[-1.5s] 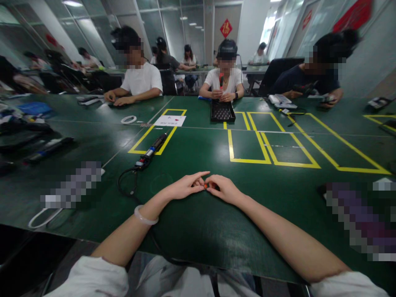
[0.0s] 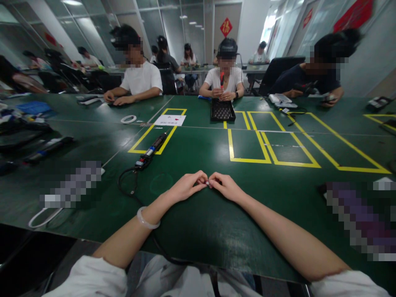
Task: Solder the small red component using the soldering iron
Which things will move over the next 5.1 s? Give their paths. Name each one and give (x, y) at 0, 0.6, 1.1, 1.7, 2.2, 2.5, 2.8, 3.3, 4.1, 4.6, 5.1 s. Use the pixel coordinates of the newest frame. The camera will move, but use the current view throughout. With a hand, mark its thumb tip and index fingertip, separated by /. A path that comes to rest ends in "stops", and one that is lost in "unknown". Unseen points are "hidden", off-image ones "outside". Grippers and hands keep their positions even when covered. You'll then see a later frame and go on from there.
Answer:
black and blue corded soldering tool: (151, 151) (151, 151) (153, 150) (174, 154) (212, 164) (214, 167) (214, 167) (215, 166) (179, 151) (167, 148) (167, 148)
left hand: (207, 186)/(208, 183) (179, 159)/(178, 154) (151, 166)/(145, 156) (173, 170)/(169, 158) (205, 186)/(206, 169) (206, 187)/(209, 171) (206, 188)/(209, 171) (211, 184)/(209, 172) (175, 163)/(171, 155) (165, 163)/(160, 158) (168, 157)/(166, 156)

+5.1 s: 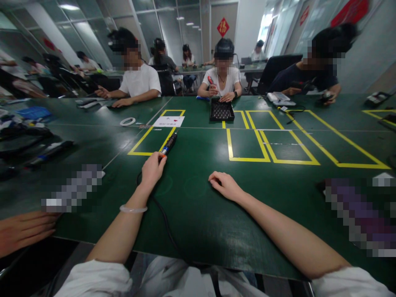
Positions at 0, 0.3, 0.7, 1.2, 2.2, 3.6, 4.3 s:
black and blue corded soldering tool: (166, 149) (163, 152) (163, 152) (163, 152) (164, 151) (195, 161) (207, 165)
small red component: hidden (194, 170) (206, 185) (207, 181) (207, 179) (206, 180) (209, 182)
left hand: (167, 158)/(165, 157) (193, 173)/(196, 169) (204, 186)/(209, 174) (206, 186)/(206, 183) (166, 158)/(159, 148) (196, 179)/(193, 164) (204, 187)/(204, 168)
right hand: (212, 181)/(210, 183) (211, 183)/(208, 179) (208, 189)/(206, 186) (210, 183)/(208, 183) (209, 183)/(209, 181) (209, 184)/(208, 181) (212, 185)/(212, 184)

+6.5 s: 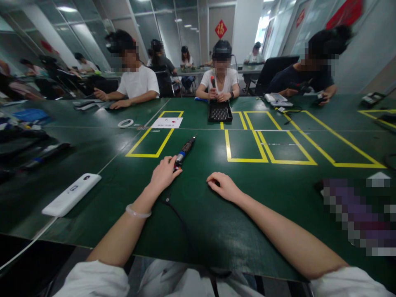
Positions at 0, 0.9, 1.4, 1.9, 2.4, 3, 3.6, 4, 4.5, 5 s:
black and blue corded soldering tool: (182, 155) (146, 152) (147, 152) (147, 152) (147, 152) (147, 152) (147, 151) (166, 153) (206, 165) (208, 167)
left hand: (181, 170)/(177, 157) (145, 160)/(142, 159) (204, 179)/(208, 171) (207, 182)/(207, 177) (207, 181)/(209, 178) (187, 164)/(183, 156) (152, 164)/(144, 159) (171, 168)/(164, 160) (204, 186)/(204, 170) (207, 187)/(207, 171)
right hand: (210, 183)/(208, 184) (210, 184)/(208, 185) (210, 183)/(206, 174) (209, 180)/(210, 179) (209, 175)/(210, 184) (208, 181)/(211, 179) (211, 178)/(214, 180) (209, 181)/(213, 181) (208, 184)/(212, 183) (207, 185)/(210, 183)

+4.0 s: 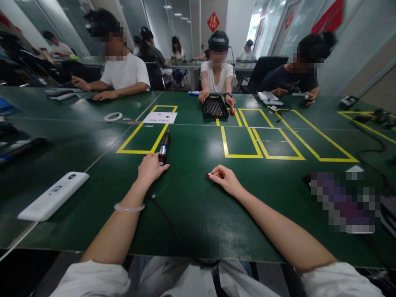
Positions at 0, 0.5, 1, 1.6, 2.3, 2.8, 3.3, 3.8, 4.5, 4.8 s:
black and blue corded soldering tool: (163, 149) (207, 161) (209, 162) (196, 156) (142, 147) stops
small red component: (209, 175) (208, 176) (206, 179) hidden hidden hidden (199, 177) (204, 180) stops
left hand: (169, 165)/(161, 156) (204, 182)/(204, 166) (207, 183)/(207, 167) (194, 173)/(192, 161) (142, 161)/(135, 153) (136, 155)/(132, 158) (200, 177)/(202, 177) (205, 184)/(206, 176) (206, 180)/(206, 177) (197, 170)/(198, 166)
right hand: (210, 177)/(213, 176) (208, 180)/(212, 179) (207, 180)/(210, 179) (212, 178)/(210, 178) (211, 179)/(211, 182) (211, 179)/(211, 181) (209, 182)/(207, 180) (206, 183)/(205, 180) (207, 181)/(207, 177) (208, 182)/(208, 180)

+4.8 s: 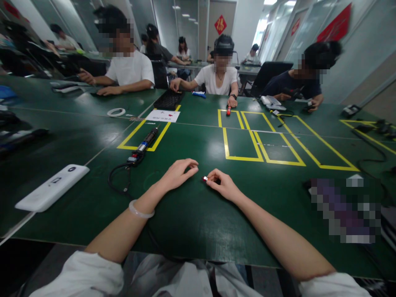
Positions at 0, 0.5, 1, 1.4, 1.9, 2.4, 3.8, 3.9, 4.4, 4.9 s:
black and blue corded soldering tool: (142, 146) (144, 145) (178, 151) (204, 162) (210, 165) (206, 163) (143, 146) stops
small red component: (205, 178) (204, 180) (203, 180) (205, 179) (204, 181) hidden hidden (174, 156) (202, 182) (204, 182)
left hand: (197, 169)/(198, 166) (147, 161)/(138, 153) (179, 168)/(175, 157) (200, 183)/(201, 167) (205, 187)/(207, 170) (198, 179)/(199, 165) (158, 151)/(155, 150) (177, 159)/(176, 158) (201, 185)/(208, 172) (202, 183)/(208, 172)
right hand: (207, 182)/(208, 181) (207, 184)/(207, 181) (206, 183)/(207, 181) (207, 183)/(208, 181) (205, 184)/(207, 183) (208, 181)/(205, 177) (209, 182)/(205, 178) (209, 183)/(205, 178) (204, 189)/(200, 182) (204, 186)/(206, 184)

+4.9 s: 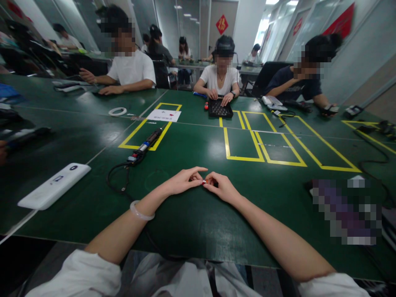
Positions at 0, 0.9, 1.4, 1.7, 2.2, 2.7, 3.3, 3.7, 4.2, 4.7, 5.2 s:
black and blue corded soldering tool: (144, 146) (144, 146) (146, 145) (148, 145) (166, 149) (203, 161) (211, 166) (212, 166) (184, 152) (148, 144) (149, 144)
small red component: (204, 181) (205, 179) (203, 180) (203, 180) (203, 180) (204, 179) (203, 181) hidden hidden hidden (164, 151)
left hand: (203, 182)/(208, 171) (204, 182)/(204, 179) (150, 156)/(141, 145) (149, 160)/(141, 152) (168, 163)/(161, 152) (199, 179)/(198, 165) (206, 186)/(206, 170) (206, 182)/(207, 168) (179, 166)/(178, 153) (147, 155)/(140, 149) (166, 154)/(166, 151)

